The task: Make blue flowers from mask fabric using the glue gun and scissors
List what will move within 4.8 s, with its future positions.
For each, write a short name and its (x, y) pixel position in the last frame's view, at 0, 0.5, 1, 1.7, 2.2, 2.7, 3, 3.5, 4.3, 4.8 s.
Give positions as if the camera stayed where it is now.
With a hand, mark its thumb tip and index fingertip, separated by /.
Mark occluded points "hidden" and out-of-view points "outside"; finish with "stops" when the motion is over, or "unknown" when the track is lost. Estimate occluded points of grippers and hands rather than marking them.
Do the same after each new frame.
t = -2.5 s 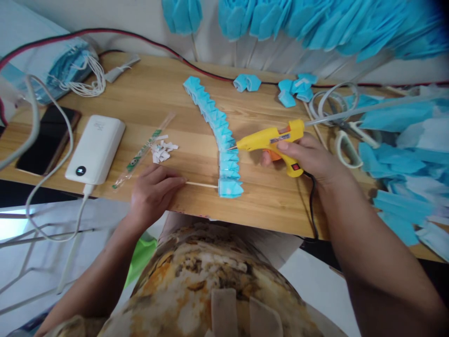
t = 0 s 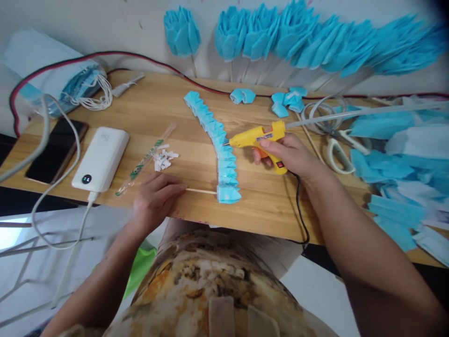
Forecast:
blue fabric petal strip: (220, 140) (220, 140) (220, 140) (219, 140) (219, 140) (219, 142) (218, 144) (218, 146) (219, 149) (219, 153)
right hand: (255, 141)/(257, 160) (259, 139)/(261, 157) (266, 136)/(261, 153) (268, 134)/(261, 156) (268, 135)/(261, 157) (268, 135)/(260, 157) (269, 136)/(261, 157) (267, 136)/(261, 157) stops

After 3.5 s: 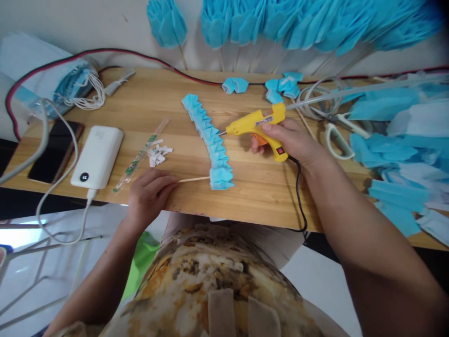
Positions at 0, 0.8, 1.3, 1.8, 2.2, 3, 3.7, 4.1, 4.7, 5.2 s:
blue fabric petal strip: (211, 138) (212, 141) (212, 145) (213, 146) (213, 146) (213, 146) (218, 143) stops
thin wooden stick: (188, 180) (187, 180) (187, 181) (187, 181) (187, 181) (179, 186) (179, 186) (179, 186) (179, 186) (183, 176)
left hand: (175, 183)/(180, 182) (176, 183)/(182, 183) (176, 182)/(181, 183) (176, 182)/(181, 183) (176, 182)/(181, 183) (169, 172)/(173, 166) unknown

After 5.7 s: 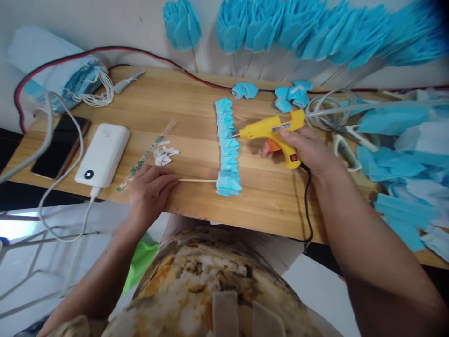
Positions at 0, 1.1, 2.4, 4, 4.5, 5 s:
yellow hot glue gun: (274, 129) (276, 129) hidden (282, 120) (281, 121) (279, 123)
blue fabric petal strip: (229, 147) (227, 145) (233, 156) (231, 154) (229, 154) (230, 161)
thin wooden stick: (192, 181) (195, 177) stops

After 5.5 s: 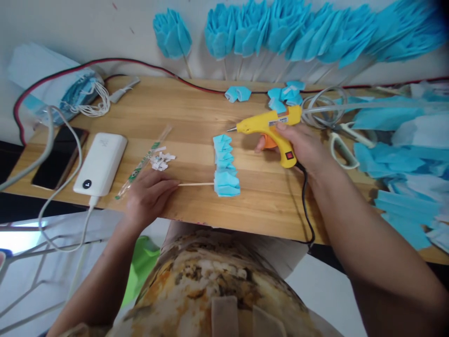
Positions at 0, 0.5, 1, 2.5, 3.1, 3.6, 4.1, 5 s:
yellow hot glue gun: (271, 125) (262, 129) (260, 130) (258, 130) (259, 130) (263, 128) (262, 128) (259, 130)
right hand: (271, 121)/(261, 145) (261, 129)/(253, 149) (257, 131)/(253, 151) (257, 132)/(253, 152) (257, 131)/(254, 152) (261, 125)/(255, 150) (261, 125)/(255, 149) (258, 131)/(255, 151)

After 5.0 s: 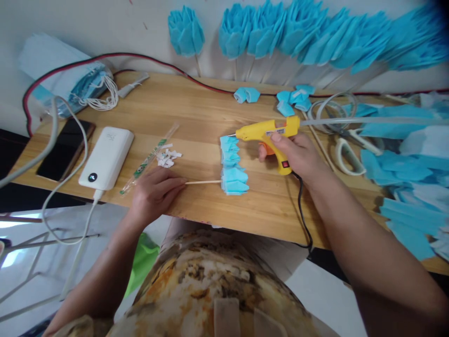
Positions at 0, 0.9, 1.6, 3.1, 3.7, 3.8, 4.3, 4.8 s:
yellow hot glue gun: (270, 132) (273, 137) (271, 136) (277, 138) (273, 143) stops
right hand: (270, 133)/(264, 152) (274, 137)/(268, 154) (272, 138)/(267, 157) (278, 139)/(271, 157) (273, 145)/(273, 164) stops

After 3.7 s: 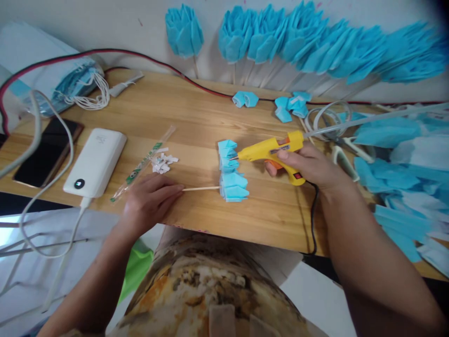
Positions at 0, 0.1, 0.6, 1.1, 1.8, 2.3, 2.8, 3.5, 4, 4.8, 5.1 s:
yellow hot glue gun: (273, 151) (272, 151) (272, 151) (271, 151) (274, 146) (270, 146) (270, 145) (269, 145) (269, 146) (274, 139) (272, 140)
right hand: (273, 153)/(272, 172) (273, 154)/(272, 172) (271, 154)/(272, 173) (270, 155)/(273, 172) (274, 147)/(266, 163) (270, 149)/(267, 165) (269, 148)/(267, 166) (268, 149)/(267, 167) (269, 149)/(268, 166) (275, 139)/(265, 157) (270, 141)/(264, 159)

